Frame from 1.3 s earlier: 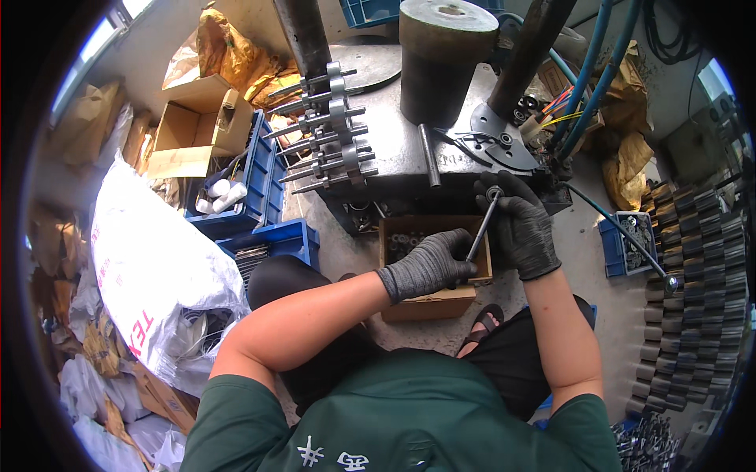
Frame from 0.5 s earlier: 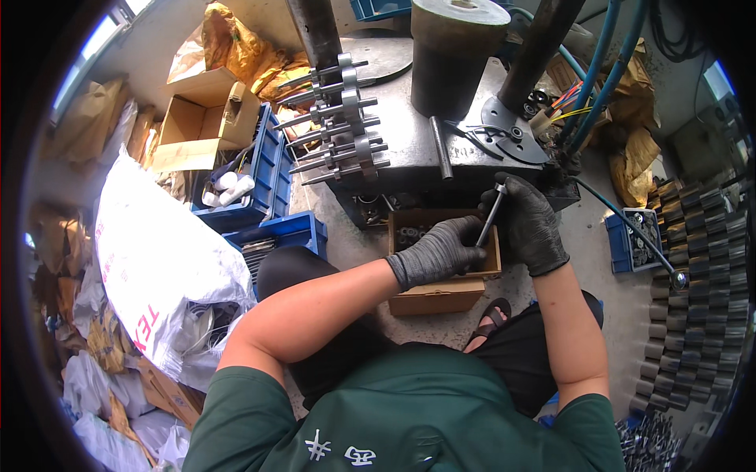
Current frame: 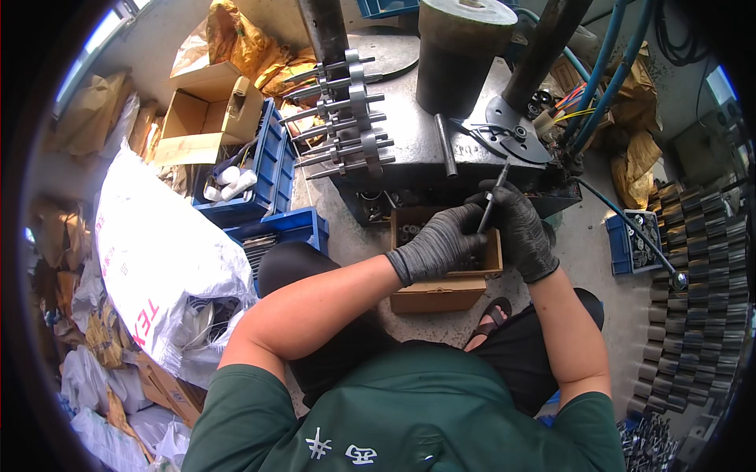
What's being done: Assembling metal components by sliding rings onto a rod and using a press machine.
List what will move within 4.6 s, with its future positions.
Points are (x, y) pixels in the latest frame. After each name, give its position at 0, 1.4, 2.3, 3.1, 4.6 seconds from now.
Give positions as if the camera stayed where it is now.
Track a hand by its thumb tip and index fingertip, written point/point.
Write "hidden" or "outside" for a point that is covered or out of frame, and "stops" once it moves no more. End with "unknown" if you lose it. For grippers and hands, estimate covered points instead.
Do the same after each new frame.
left hand: (483, 246)/(484, 221) (388, 281)/(404, 261) (382, 276)/(395, 261) (380, 275)/(385, 261) (512, 253)/(521, 242)
right hand: (501, 185)/(483, 182) (544, 366)/(547, 361) (532, 359)/(530, 361) (530, 363)/(532, 365) (549, 304)/(542, 272)

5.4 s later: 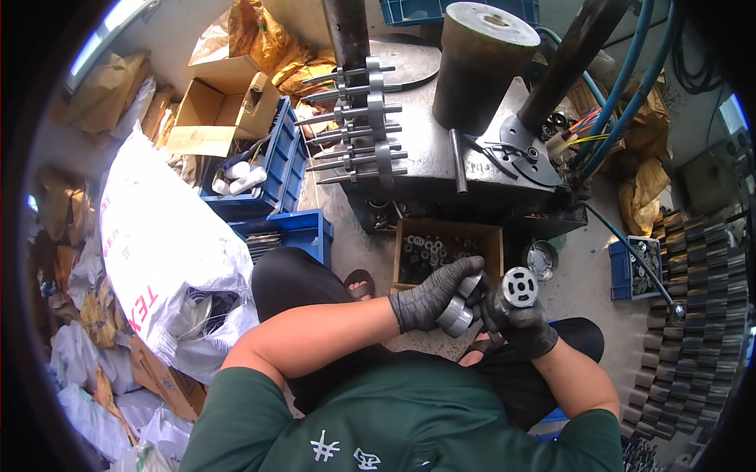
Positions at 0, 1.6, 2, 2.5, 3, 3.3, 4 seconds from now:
thin steel rod: hidden hidden hidden hidden (512, 283) (511, 276) (476, 247)
small metal ring: hidden hidden hidden hidden hidden (516, 263) (476, 237)
perforated metal rotor: (520, 287) hidden hidden hidden (516, 252) (528, 240) (544, 227)
perforated metal rotor: hidden (490, 282) (485, 281) (525, 275) (500, 204) stops
perforated metal rotor: (455, 316) (438, 204) stops
perforated metal rotor: (469, 284) (413, 202) stops
left hand: (482, 261)/(486, 279) (483, 296)/(496, 267) (493, 292)/(478, 269) (526, 286)/(522, 264) (498, 212)/(500, 212) (497, 263)/(503, 259) (487, 271)/(490, 267)
right hand: (510, 316)/(495, 298) (475, 303)/(480, 285) (472, 301)/(487, 283) (501, 284)/(505, 275) (525, 243)/(514, 244) (526, 251)/(521, 230) (532, 235)/(553, 214)

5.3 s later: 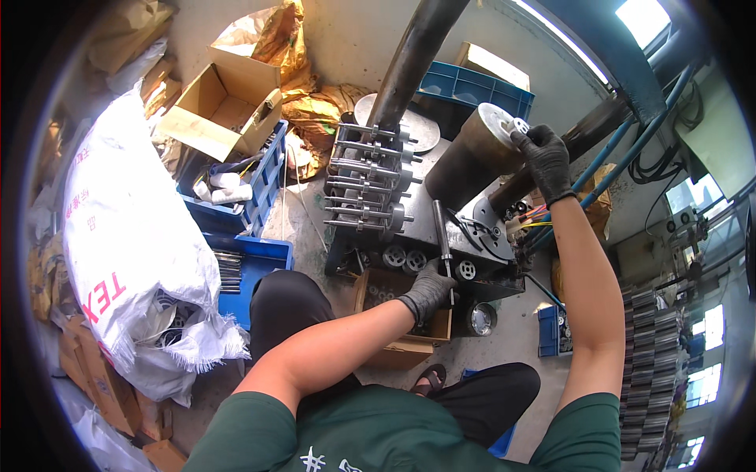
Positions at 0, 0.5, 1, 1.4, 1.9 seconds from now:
thin steel rod: (449, 271) (446, 269) (444, 273) (493, 189) (499, 93)
small metal ring: (446, 257) (443, 256) (443, 254) (491, 173) (501, 82)
steel sleeve tube: (441, 227) (438, 225) (443, 225) (479, 114) (482, 26)
press lever with ball knob: (545, 290) (545, 290) (562, 305) (581, 296) hidden
left hand: (459, 284)/(453, 264) (451, 278)/(441, 254) (453, 278)/(451, 257) (500, 192)/(500, 153) (501, 82)/(503, 67)
right hand: (512, 133)/(525, 138) (523, 139)/(529, 134) (586, 326)/(585, 323) (618, 283)/(624, 277) (620, 222)/(621, 227)

